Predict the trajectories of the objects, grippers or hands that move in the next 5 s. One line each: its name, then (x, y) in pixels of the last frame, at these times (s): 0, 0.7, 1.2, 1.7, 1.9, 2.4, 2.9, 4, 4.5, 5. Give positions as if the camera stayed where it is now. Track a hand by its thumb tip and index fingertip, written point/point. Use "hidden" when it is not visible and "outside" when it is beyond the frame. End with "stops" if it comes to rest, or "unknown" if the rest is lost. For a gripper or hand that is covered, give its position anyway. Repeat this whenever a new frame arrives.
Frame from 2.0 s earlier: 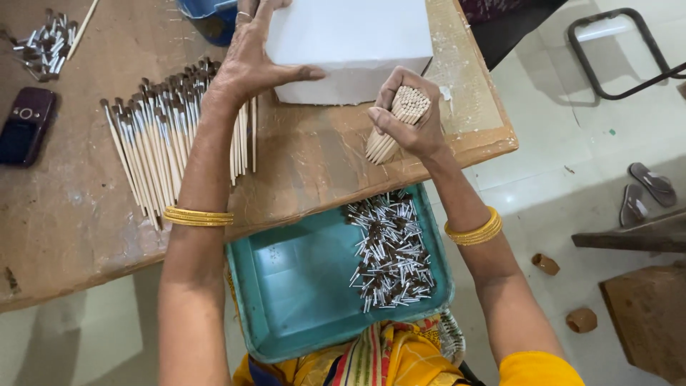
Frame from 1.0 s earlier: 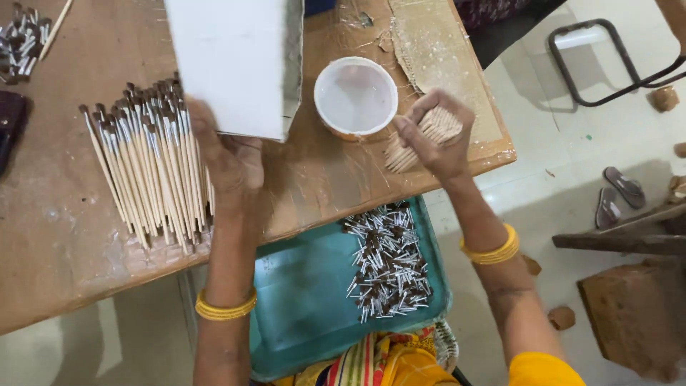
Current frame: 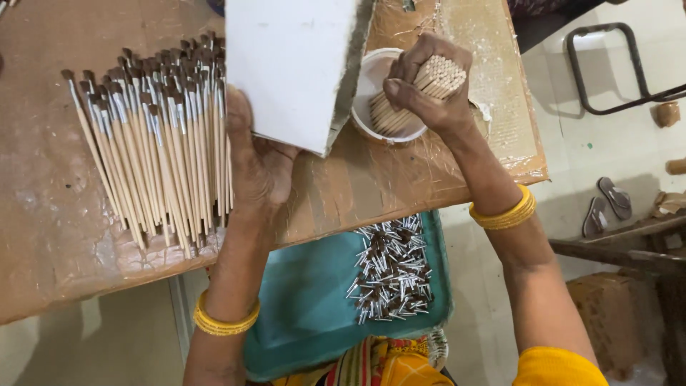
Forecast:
white cardboard box: (295, 70) (293, 73) (306, 79) (406, 125) (399, 119) (364, 99) (341, 146) hidden hidden hidden
bundle of wooden handles: (420, 92) (433, 56) (480, 54) (521, 53) (553, 98) (537, 130) (523, 157) (294, 302) (301, 294) (274, 296)
teal plastic tray: (343, 292) (343, 292) (343, 292) (343, 292) (343, 292) (343, 292) (343, 292) (338, 255) (331, 260) (331, 260)
left hand: (224, 112)/(251, 78) (226, 113)/(249, 73) (252, 115)/(239, 76) (363, 197)/(330, 121) (362, 194)/(330, 119) (354, 162)/(302, 105) (351, 207)/(318, 170) (307, 298)/(304, 288) (324, 312)/(320, 301) (298, 308)/(290, 295)
right hand: (388, 79)/(407, 80) (446, 4)/(456, 13) unknown

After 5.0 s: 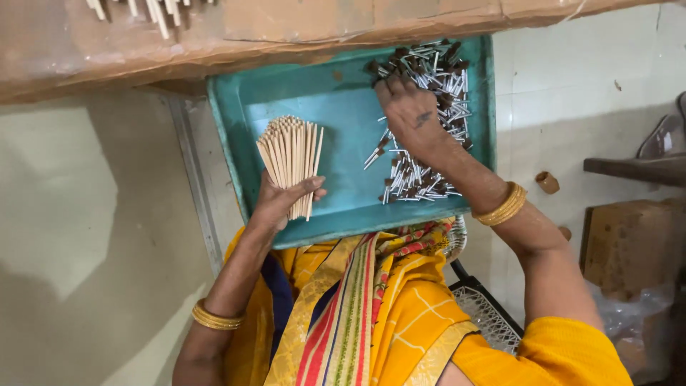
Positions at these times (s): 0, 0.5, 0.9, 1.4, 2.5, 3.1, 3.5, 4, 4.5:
bundle of wooden handles: (293, 164) (286, 163) (297, 165) (303, 166) (297, 170) (322, 188) (288, 175) (306, 165) (333, 182)
wooden paintbrush: hidden hidden (329, 170) (341, 172) (258, 149) stops
wooden paintbrush: hidden hidden hidden hidden (332, 167) (343, 151) (351, 179) stops
wooden paintbrush: hidden hidden hidden hidden hidden hidden (319, 177) (342, 170) (353, 147)
left hand: (318, 181)/(310, 168) (313, 179)/(309, 164) (328, 177)/(327, 162) (337, 184)/(338, 170) (329, 181)/(327, 169) (332, 196)/(322, 177) (318, 185)/(309, 172) (339, 176)/(336, 169) (339, 187)/(330, 176)
right hand: (391, 104)/(384, 91) (391, 86)/(393, 84) (381, 112)/(379, 111) (384, 117)/(384, 122) (371, 110)/(368, 110) (365, 130)/(368, 127) (389, 95)/(384, 84) (378, 111)/(377, 112) (361, 131)/(368, 130)

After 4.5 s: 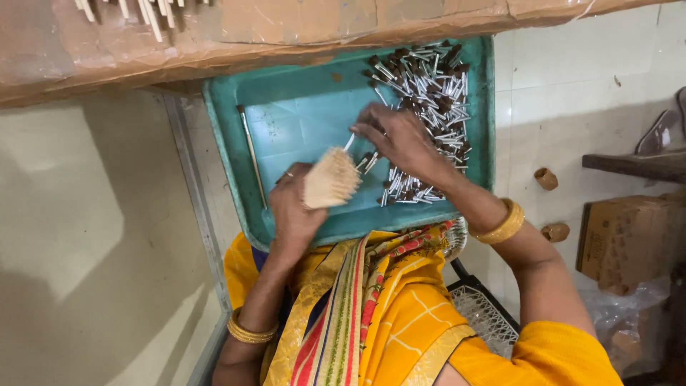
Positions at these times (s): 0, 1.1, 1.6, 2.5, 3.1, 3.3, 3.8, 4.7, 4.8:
bundle of wooden handles: (328, 180) (341, 198) (289, 180) (321, 180) (297, 169) (296, 167) (305, 170) (290, 176) (291, 176)
wooden paintbrush: (348, 145) (335, 159) (335, 159) hidden hidden hidden hidden hidden hidden
wooden paintbrush: hidden (346, 162) (309, 135) hidden hidden hidden hidden hidden hidden
wooden paintbrush: hidden hidden (313, 189) (336, 133) (284, 137) hidden hidden hidden hidden
wooden paintbrush: hidden hidden hidden hidden hidden (326, 175) (346, 169) (320, 147) (320, 147)
left hand: (335, 186)/(325, 174) (342, 197)/(329, 178) (318, 191)/(311, 184) (327, 185)/(317, 170) (315, 187)/(307, 172) (328, 182)/(318, 167) (339, 184)/(333, 177) (320, 187)/(321, 176) (320, 188)/(322, 177)
right hand: (356, 128)/(363, 126) (357, 135)/(362, 141) (384, 90)/(376, 78) (370, 138)/(371, 128) (381, 128)/(376, 115) (377, 117)/(379, 114) (372, 129)/(375, 132) (360, 119)/(359, 121) (364, 118)/(362, 122)

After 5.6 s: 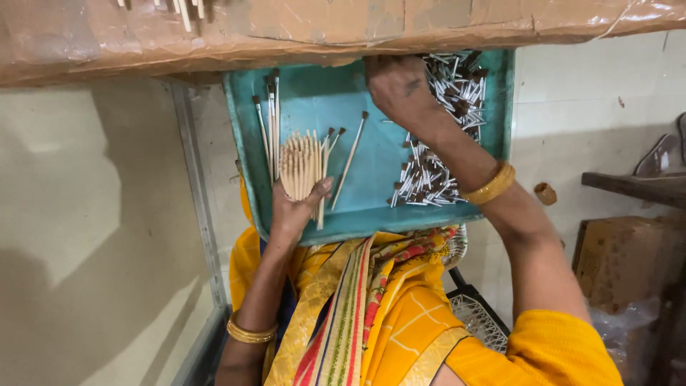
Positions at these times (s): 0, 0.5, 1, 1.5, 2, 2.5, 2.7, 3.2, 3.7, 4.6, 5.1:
bundle of wooden handles: (302, 174) (307, 172) (308, 180) (300, 174) (344, 196) (300, 181) (303, 174) (341, 193) (294, 180) (347, 202) (327, 190)
wooden paintbrush: (323, 184) (345, 176) (351, 147) (351, 147) (351, 147) hidden hidden hidden hidden hidden hidden
wooden paintbrush: hidden hidden hidden (332, 185) (363, 163) (345, 154) hidden hidden hidden hidden hidden
wooden paintbrush: hidden hidden hidden hidden hidden hidden (340, 176) (362, 161) (340, 163) hidden hidden
wooden paintbrush: hidden hidden hidden hidden hidden hidden hidden hidden (317, 188) (357, 166) hidden
left hand: (330, 182)/(323, 175) (338, 186)/(339, 175) (328, 193)/(320, 177) (331, 189)/(331, 176) (351, 198)/(343, 183) (326, 193)/(320, 181) (337, 189)/(333, 175) (347, 196)/(339, 183) (325, 188)/(316, 176) (356, 199)/(343, 187) (329, 193)/(327, 175)
right hand: (382, 80)/(379, 68) (375, 126)/(376, 128) (398, 136)/(394, 118) (380, 123)/(380, 121) (375, 140)/(376, 145) (398, 93)/(394, 77) (382, 112)/(380, 109) (375, 139)/(375, 142) (378, 114)/(376, 104) (370, 140)/(373, 145) (366, 121)/(365, 115)

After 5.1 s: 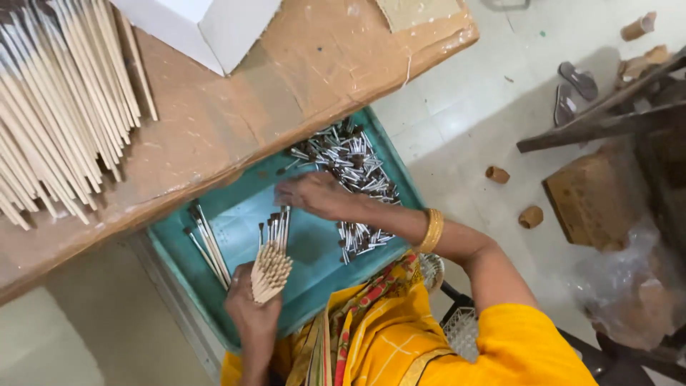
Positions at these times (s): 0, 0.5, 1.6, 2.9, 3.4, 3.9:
bundle of wooden handles: (270, 273) (241, 283) (272, 253) (276, 268) (231, 274) (231, 266)
wooden paintbrush: hidden hidden (249, 245) (230, 270) stops
left hand: (273, 275)/(265, 261) (266, 285)/(262, 282) (281, 257)/(273, 249) (278, 258)/(265, 249) (256, 273)/(250, 270) (257, 264)/(257, 256)
right hand: (281, 202)/(279, 196) (286, 168)/(272, 155) (290, 213)/(296, 211) (264, 205)/(275, 203) (288, 162)/(280, 157) (273, 193)/(274, 192)

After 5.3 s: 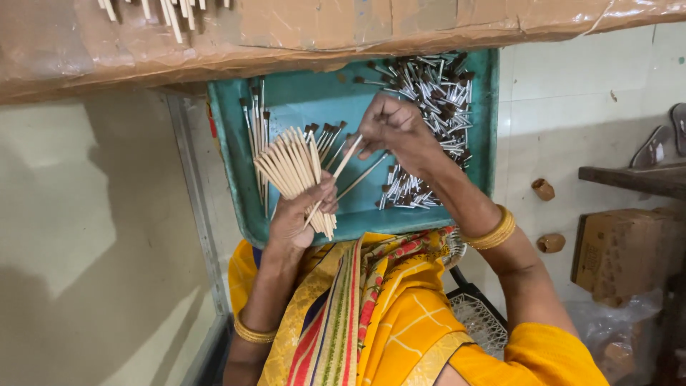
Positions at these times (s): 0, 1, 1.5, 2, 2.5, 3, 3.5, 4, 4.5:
bundle of wooden handles: (296, 175) (291, 176) (325, 188) (285, 182) (298, 180) (286, 188) (163, 200) (169, 193) (267, 188)
wooden paintbrush: hidden (325, 185) (346, 157) (335, 169) hidden hidden hidden hidden hidden
wooden paintbrush: hidden hidden hidden (307, 196) (337, 182) hidden hidden hidden hidden
bunch of assembled paintbrushes: hidden hidden hidden hidden hidden (320, 158) (306, 149) (315, 148) (306, 139)
left hand: (325, 185)/(327, 176) (323, 186)/(324, 178) (329, 191)/(322, 180) (313, 191)/(309, 181) (330, 189)/(328, 179) (300, 193)/(289, 177) (198, 190)/(195, 187) (204, 190)/(197, 179) (294, 193)/(287, 178)
right hand: (366, 121)/(368, 125) (366, 120)/(362, 117) (357, 132)/(356, 139) (374, 91)/(366, 73) (362, 131)/(366, 131) (326, 138)/(318, 127) (270, 206)/(264, 203) (288, 200)/(286, 190) (330, 181)/(312, 167)

